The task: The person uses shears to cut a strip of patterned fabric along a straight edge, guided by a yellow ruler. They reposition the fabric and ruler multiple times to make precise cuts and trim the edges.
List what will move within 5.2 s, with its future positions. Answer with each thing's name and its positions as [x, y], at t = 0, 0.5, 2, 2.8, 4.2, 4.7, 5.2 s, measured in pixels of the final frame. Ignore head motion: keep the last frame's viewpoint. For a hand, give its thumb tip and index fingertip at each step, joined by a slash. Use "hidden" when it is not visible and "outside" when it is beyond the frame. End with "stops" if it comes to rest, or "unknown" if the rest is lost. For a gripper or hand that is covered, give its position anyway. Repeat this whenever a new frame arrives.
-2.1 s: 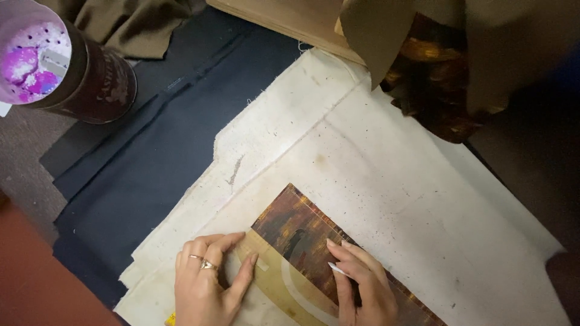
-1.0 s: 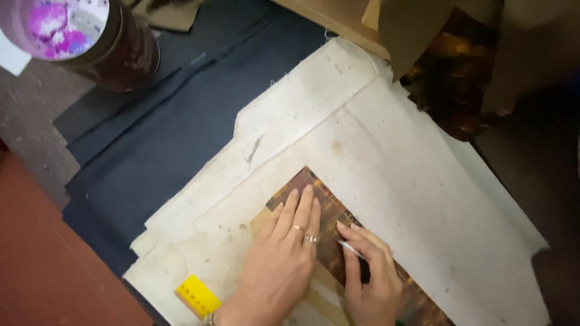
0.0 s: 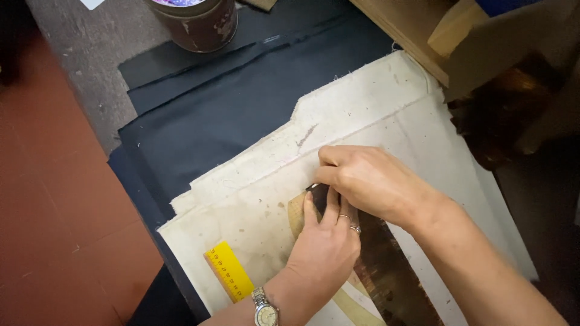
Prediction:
white tailor's chalk: [313, 187] [311, 188] [422, 171] outside [465, 278] stops
translucent curved pattern ruler: [349, 276] [351, 276] [347, 279] [340, 263] [380, 103] stops
left hand: [348, 243]/[348, 230] [344, 242]/[349, 229] [340, 238]/[350, 212] [312, 216]/[300, 209] [290, 156]/[291, 148] [278, 185]/[272, 187] [274, 189]/[269, 190]
right hand: [343, 182]/[345, 188] [339, 192]/[333, 190] [428, 180]/[430, 176] outside outside outside outside

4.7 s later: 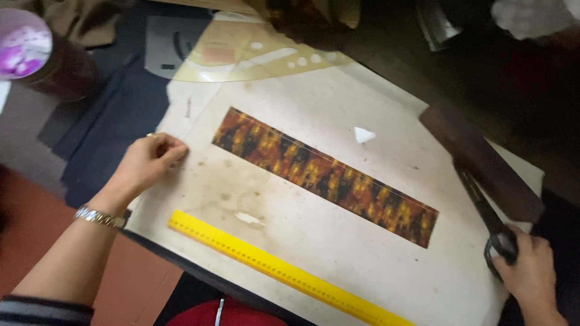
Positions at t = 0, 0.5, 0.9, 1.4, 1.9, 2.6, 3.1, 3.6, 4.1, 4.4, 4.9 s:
large tailor's shears: [492, 222] [471, 237] [286, 195] [198, 250] [192, 226] [197, 228] [192, 219] [192, 219] [196, 227] stops
left hand: [186, 151]/[185, 155] [182, 154]/[183, 158] [182, 141]/[174, 145] [199, 130]/[204, 136] [207, 134]/[208, 142] [212, 137]/[211, 144] [213, 138]/[211, 144] [208, 139]/[211, 144] [214, 140]/[210, 144] [214, 141]/[209, 143] [207, 142]/[208, 142]
right hand: [497, 259]/[512, 228] [449, 270]/[459, 249] [261, 209]/[263, 215] [189, 265]/[160, 269] [181, 225]/[160, 234] [183, 230]/[182, 239] [155, 247]/[165, 216] [143, 243]/[165, 217] [143, 257]/[168, 227] [140, 256]/[169, 228] [137, 250]/[158, 231]

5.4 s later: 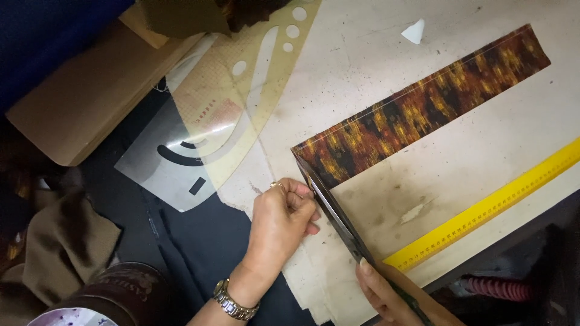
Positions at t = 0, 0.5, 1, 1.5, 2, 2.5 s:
large tailor's shears: [358, 249] [358, 249] [361, 251] [355, 238] [351, 238] [436, 204]
left hand: [308, 203]/[311, 200] [310, 203]/[310, 198] [310, 200]/[311, 200] [310, 202]/[311, 202] [313, 201]/[313, 201] [296, 205]/[298, 197]
right hand: [380, 312]/[350, 288] [363, 318]/[361, 279] [373, 315]/[356, 277] [370, 304]/[352, 269] [355, 304]/[350, 264] [439, 216]/[428, 250]

